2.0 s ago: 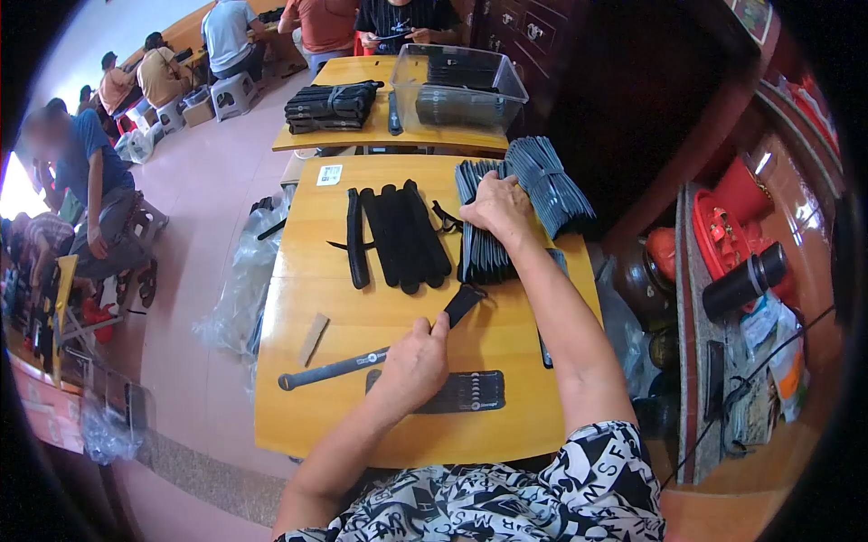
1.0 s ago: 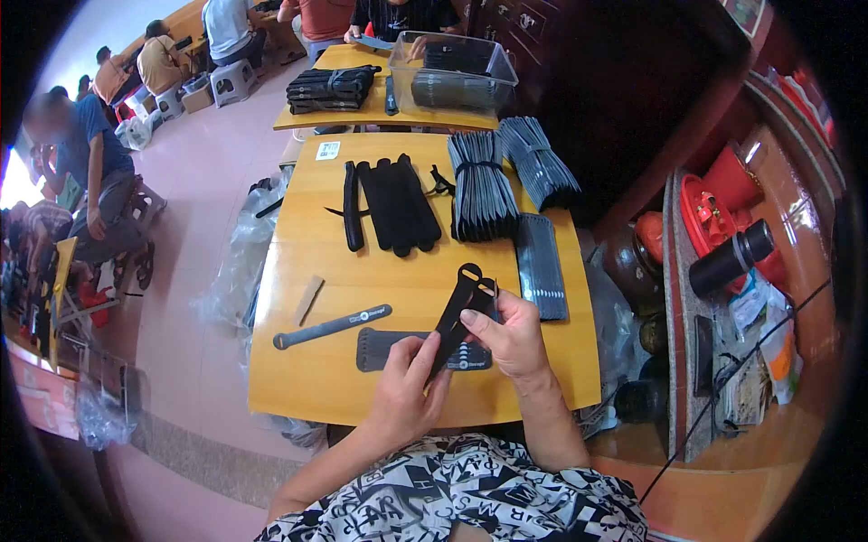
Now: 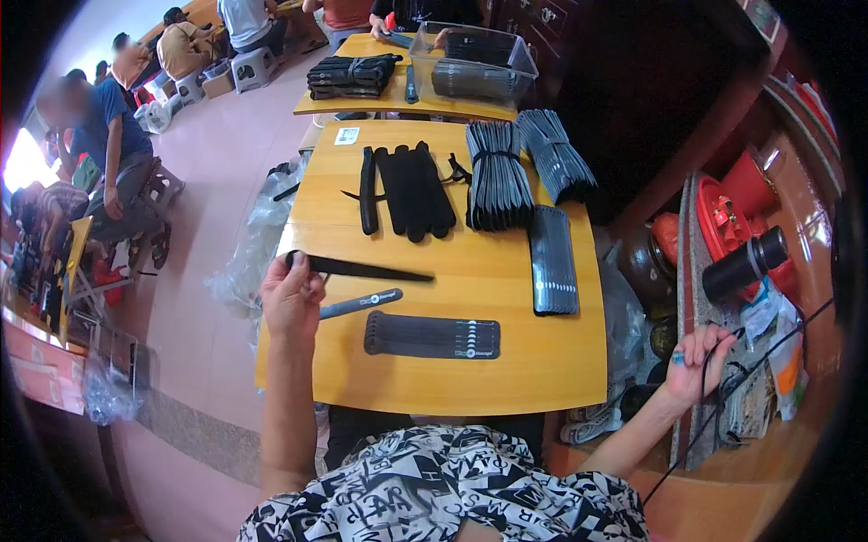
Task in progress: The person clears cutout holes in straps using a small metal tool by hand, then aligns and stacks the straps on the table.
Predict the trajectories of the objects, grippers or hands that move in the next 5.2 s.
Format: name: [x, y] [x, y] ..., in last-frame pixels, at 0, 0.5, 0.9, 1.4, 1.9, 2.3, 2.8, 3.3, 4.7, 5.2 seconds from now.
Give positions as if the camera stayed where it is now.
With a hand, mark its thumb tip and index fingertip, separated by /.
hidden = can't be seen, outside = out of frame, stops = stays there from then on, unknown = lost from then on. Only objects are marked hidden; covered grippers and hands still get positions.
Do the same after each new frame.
gray and black strap with logo: [705, 377] [605, 374] [447, 393] [428, 382] [432, 357] [429, 353] stops
gray and black strap with logo: [361, 270] [421, 285] [421, 287] [421, 287] [421, 287] [421, 287] [421, 287] [421, 287] [421, 283] [430, 306]
small metal tool: hidden hidden hidden [492, 385] [514, 352] [511, 350] [508, 349] [505, 347] [475, 283] [530, 317]
left hand: [303, 253]/[305, 258] [366, 259]/[357, 251] [423, 383]/[420, 402] [360, 380]/[360, 380] [366, 355]/[365, 353] [368, 349]/[364, 348] [367, 345]/[366, 346] [369, 345]/[363, 345] [363, 267]/[360, 261] [367, 319]/[365, 318]
right hand: [733, 340]/[720, 337] [636, 340]/[625, 332] [454, 397]/[448, 374] [495, 391]/[497, 387] [499, 357]/[503, 360] [496, 355]/[502, 359] [494, 353]/[502, 357] [495, 350]/[504, 358] [476, 299]/[484, 291] [507, 322]/[511, 327]

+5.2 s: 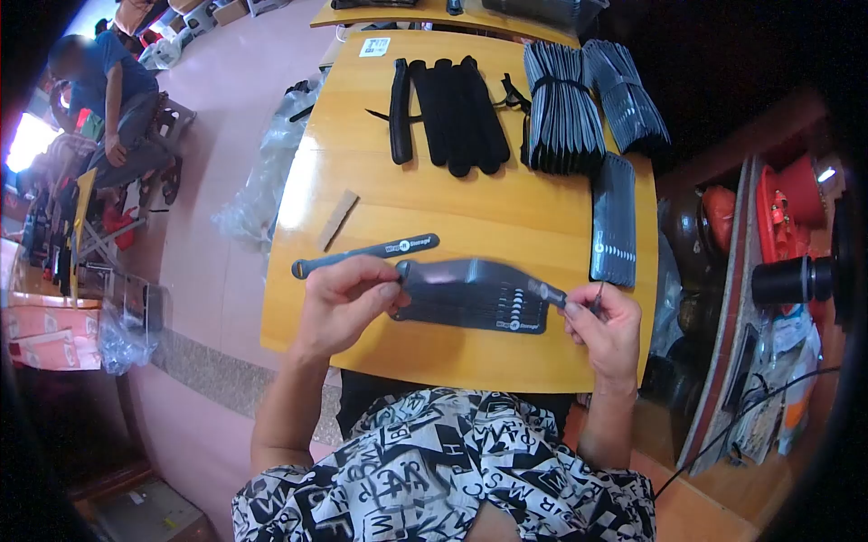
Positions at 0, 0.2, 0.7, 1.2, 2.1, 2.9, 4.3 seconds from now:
gray and black strap with logo: [477, 271] [469, 323] stops
gray strap with logo: [365, 255] [365, 255] [365, 255] [365, 255] [365, 255] [365, 253] [468, 344]
small metal tool: [597, 301] [591, 323] [565, 328] [560, 328] [554, 329] [556, 338] [558, 341]
left hand: [395, 286]/[392, 282] [386, 327]/[382, 310] [389, 325]/[391, 326] [385, 313]/[386, 314] [386, 312]/[384, 313] [302, 278]/[292, 260] [392, 339]/[391, 334]
right hand: [568, 302]/[572, 308] [560, 330]/[564, 328] [545, 333]/[545, 332] [544, 330]/[547, 331] [541, 331]/[548, 334] [534, 336]/[538, 329] [545, 348]/[546, 344]

